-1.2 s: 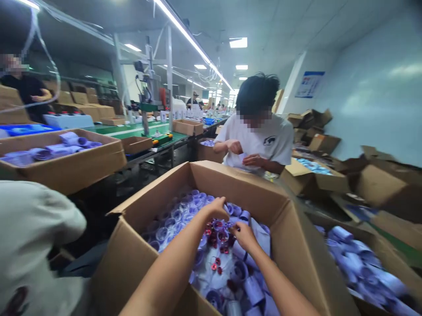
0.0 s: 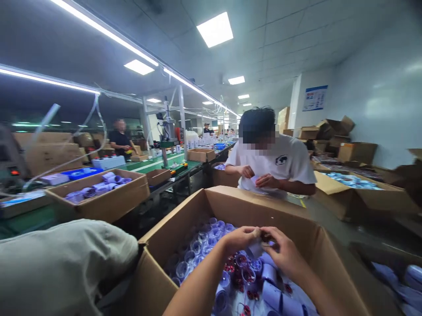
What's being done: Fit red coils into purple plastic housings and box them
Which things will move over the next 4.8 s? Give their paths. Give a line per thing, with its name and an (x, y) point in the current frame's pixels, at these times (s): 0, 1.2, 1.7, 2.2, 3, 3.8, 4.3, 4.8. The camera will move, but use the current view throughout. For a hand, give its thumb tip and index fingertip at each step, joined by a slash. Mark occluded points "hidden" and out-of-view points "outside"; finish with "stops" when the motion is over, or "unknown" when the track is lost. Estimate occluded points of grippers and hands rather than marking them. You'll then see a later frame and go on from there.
purple plastic housing: (255, 248) hidden hidden (246, 219) (243, 217) (245, 215) (252, 226) (255, 228)
red wire coil: hidden hidden hidden hidden (256, 252) (255, 249) (268, 236) (266, 236)

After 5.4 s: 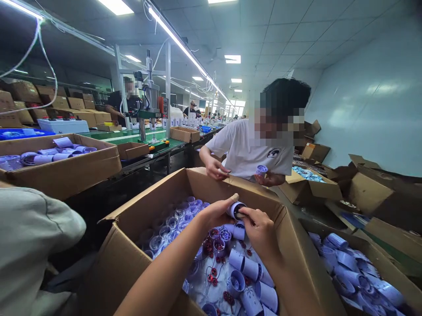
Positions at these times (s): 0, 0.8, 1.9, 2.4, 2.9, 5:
purple plastic housing: (237, 211) (238, 223) (228, 234) (227, 232) (230, 219) hidden
red wire coil: (239, 213) (237, 224) (228, 236) (228, 232) (230, 219) hidden
left hand: (240, 192)/(239, 210) (244, 201)/(236, 222) (239, 208)/(228, 228) unknown
right hand: (246, 214)/(237, 213) (236, 221)/(237, 212) (239, 227)/(228, 226) (231, 232)/(225, 227) (229, 227)/(230, 208) (222, 234)/(226, 239)

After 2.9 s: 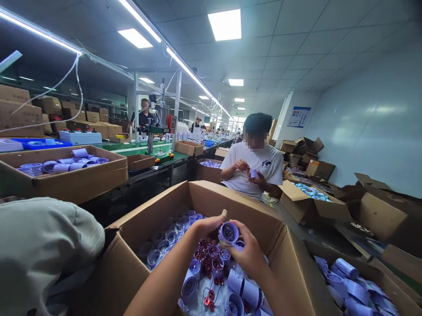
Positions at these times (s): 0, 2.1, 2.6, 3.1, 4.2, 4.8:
purple plastic housing: hidden hidden hidden (211, 260) (227, 249) (222, 233)
right hand: (227, 242)/(229, 223) (221, 251)/(225, 257) (224, 241)/(225, 248) (226, 228)/(227, 238) (246, 220)/(244, 217) (237, 241)/(228, 236)

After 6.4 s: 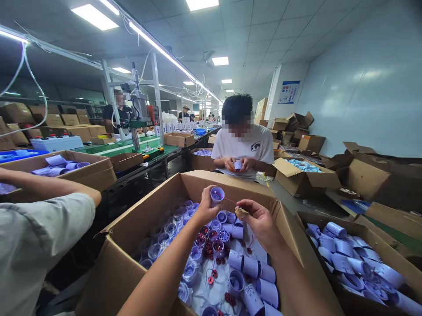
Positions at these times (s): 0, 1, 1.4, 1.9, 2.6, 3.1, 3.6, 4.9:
purple plastic housing: (217, 196) (222, 205) (226, 205) (230, 210) (230, 209) (235, 219) (237, 226) (289, 205)
red wire coil: (239, 212) (226, 224) (232, 213) (231, 211) (231, 210) (235, 220) (237, 227) hidden
left hand: (220, 206)/(217, 190) (222, 212)/(223, 198) (226, 215)/(229, 197) (232, 216)/(232, 202) (235, 213)/(232, 200) (237, 226)/(242, 213) (233, 234)/(242, 223) (227, 235)/(229, 231)
right hand: (236, 212)/(235, 205) (225, 225)/(218, 222) (229, 215)/(228, 210) (235, 212)/(229, 206) (236, 212)/(229, 209) (242, 218)/(239, 209) (246, 223)/(238, 215) (275, 197)/(271, 204)

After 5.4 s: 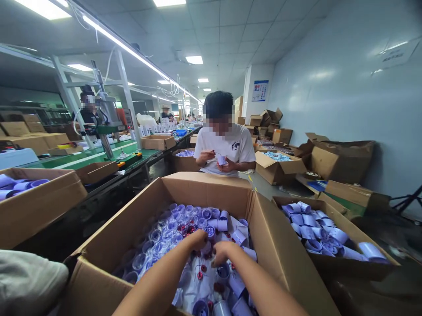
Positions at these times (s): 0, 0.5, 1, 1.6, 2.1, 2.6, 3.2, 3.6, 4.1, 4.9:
purple plastic housing: hidden hidden (206, 227) (214, 215) (204, 208) (218, 223) (210, 217) (212, 223) (202, 205) (204, 199)
red wire coil: hidden hidden (213, 218) (222, 210) (229, 203) (230, 201) (227, 202) (227, 201) (228, 199) (221, 205)
left hand: (207, 247)/(204, 248) (202, 228)/(202, 232) (214, 206)/(217, 209) (218, 216)/(219, 207) (207, 199)/(209, 205) (223, 218)/(225, 209) (217, 205)/(217, 209) (216, 209)/(219, 218) (191, 190)/(206, 200) (210, 211)/(207, 192)
right hand: (212, 267)/(218, 255) (208, 248)/(211, 245) (205, 224)/(203, 218) (213, 213)/(213, 213) (224, 197)/(222, 204) (226, 198)/(227, 207) (221, 199)/(223, 196) (216, 214)/(210, 211) (223, 197)/(225, 192) (219, 205)/(217, 202)

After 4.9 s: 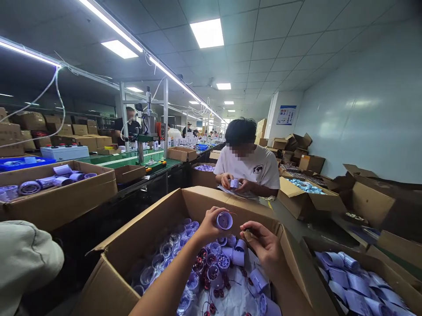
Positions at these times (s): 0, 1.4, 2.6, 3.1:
purple plastic housing: (224, 220) (231, 233) (238, 239) (233, 243)
red wire coil: (246, 233) (234, 235) (240, 238) hidden
left hand: (230, 236)/(228, 214) (228, 241)/(239, 226) (233, 249)/(242, 234) (228, 254)/(240, 243)
right hand: (243, 233)/(241, 228) (236, 236)/(234, 229) (238, 234)/(239, 227) (241, 243)/(232, 233)

